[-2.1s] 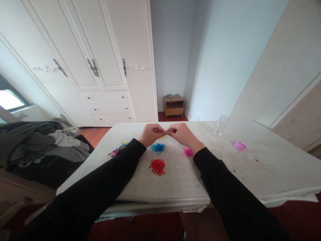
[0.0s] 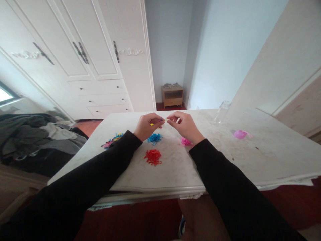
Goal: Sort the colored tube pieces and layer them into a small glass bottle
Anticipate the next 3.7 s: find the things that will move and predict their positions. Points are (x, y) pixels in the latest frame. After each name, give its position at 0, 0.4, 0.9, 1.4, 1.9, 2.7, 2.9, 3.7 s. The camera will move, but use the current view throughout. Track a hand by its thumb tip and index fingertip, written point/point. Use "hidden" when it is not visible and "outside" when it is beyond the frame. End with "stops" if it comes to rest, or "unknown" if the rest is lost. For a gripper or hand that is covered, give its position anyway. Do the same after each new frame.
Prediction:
small blue tube piece: hidden hidden (159, 117) (150, 118) (163, 122) (164, 122) (162, 124) hidden
left hand: (167, 123)/(164, 123) (167, 122)/(162, 124) (159, 117)/(156, 119) (154, 122)/(151, 122) (165, 126)/(162, 125) (163, 124)/(163, 124) (161, 124)/(160, 125) (158, 135)/(158, 132)
right hand: (166, 121)/(167, 120) (169, 119)/(169, 123) (173, 115)/(172, 118) (173, 116)/(174, 120) (165, 125)/(163, 123) (166, 122)/(166, 124) stops

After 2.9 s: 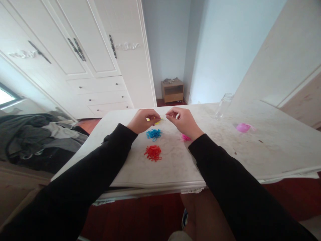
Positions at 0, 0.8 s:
left hand: (160, 120)/(159, 121) (158, 131)/(158, 128)

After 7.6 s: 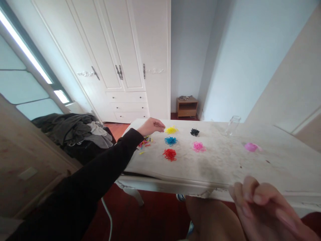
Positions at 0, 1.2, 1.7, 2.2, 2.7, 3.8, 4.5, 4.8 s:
small black tube piece: hidden hidden hidden hidden (180, 129) (179, 128) (186, 124) (196, 125)
left hand: (166, 130)/(164, 128) (178, 137)/(176, 135) (179, 136)/(176, 135) (180, 135)/(176, 135) (181, 131)/(176, 132) (181, 130)/(176, 130) (179, 129)/(175, 129) (178, 129)/(174, 128)
right hand: (284, 218)/(263, 210) (178, 135)/(177, 135) (180, 134)/(178, 134) (181, 132)/(180, 131) (181, 132)/(180, 131) (180, 129)/(180, 131) (191, 122)/(191, 126) (200, 123)/(199, 126)

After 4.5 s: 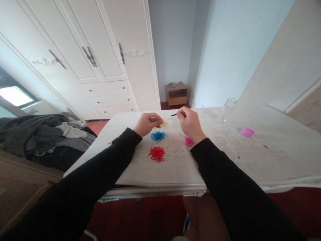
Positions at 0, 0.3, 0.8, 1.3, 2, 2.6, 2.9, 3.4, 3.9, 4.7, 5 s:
small black tube piece: (174, 114) (186, 114) hidden hidden hidden hidden hidden hidden hidden hidden hidden
small black tube piece: hidden hidden hidden hidden hidden hidden hidden hidden (165, 121) (152, 105) (158, 111)
left hand: (166, 122)/(161, 122) (164, 122)/(160, 121) (165, 121)/(162, 120) (167, 125)/(163, 123) (157, 120)/(156, 120) (144, 121)/(143, 121) (140, 142)/(138, 139) (133, 138)/(136, 136) (166, 122)/(163, 116) (150, 105)/(146, 101) (157, 111)/(153, 107)
right hand: (180, 112)/(180, 116) (191, 112)/(190, 114) (189, 115)/(187, 117) (171, 124)/(168, 121) (173, 122)/(172, 122) (179, 120)/(176, 120) (178, 120)/(176, 120) (179, 121)/(177, 122) (175, 121)/(175, 122) (136, 153)/(143, 151) (154, 136)/(155, 139)

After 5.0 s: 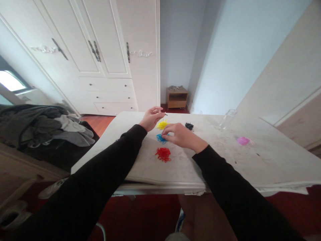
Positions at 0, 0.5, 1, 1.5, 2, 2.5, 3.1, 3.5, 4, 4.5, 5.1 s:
small black tube piece: (166, 114) (174, 123) (175, 124) (188, 122) hidden hidden hidden hidden hidden hidden hidden
small yellow tube piece: hidden hidden (171, 129) (173, 130) (174, 131) (174, 133) (178, 128) (178, 128) (178, 130) (174, 132) hidden
small pink tube piece: hidden hidden hidden hidden (177, 127) (179, 128) (191, 133) (193, 137) (194, 139) hidden hidden
left hand: (165, 115)/(161, 110) (174, 123)/(170, 117) (175, 126)/(172, 119) (177, 128)/(172, 122) (178, 128)/(174, 122) (179, 130)/(175, 124) (180, 132)/(174, 125) (180, 132)/(173, 126) (180, 133)/(174, 127) (177, 130)/(173, 124) (165, 122)/(162, 118)
right hand: (163, 137)/(163, 140) (192, 135)/(191, 135) (176, 125)/(176, 128) (191, 123)/(191, 124) (178, 128)/(177, 126) (179, 127)/(179, 129) (195, 135)/(194, 135) (195, 136)/(194, 137) (193, 137)/(193, 141) (189, 133)/(191, 135) (190, 131)/(192, 134)

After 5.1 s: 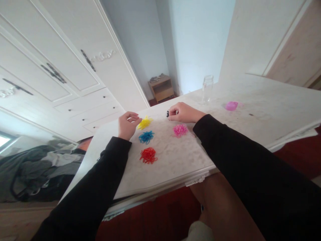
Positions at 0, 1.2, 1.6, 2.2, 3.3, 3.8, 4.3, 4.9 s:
left hand: (143, 119)/(138, 117) (149, 123)/(150, 120) (149, 120)/(150, 116) (149, 116)/(147, 109) (111, 153)/(111, 140) (116, 158)/(114, 141) (120, 154)/(117, 138) (120, 151)/(121, 136)
right hand: (170, 119)/(174, 120) (180, 124)/(180, 120) (191, 136)/(194, 135) (185, 126)/(181, 123) (192, 133)/(185, 119) (194, 136)/(182, 126) (175, 130)/(161, 122) (125, 134)/(113, 129)

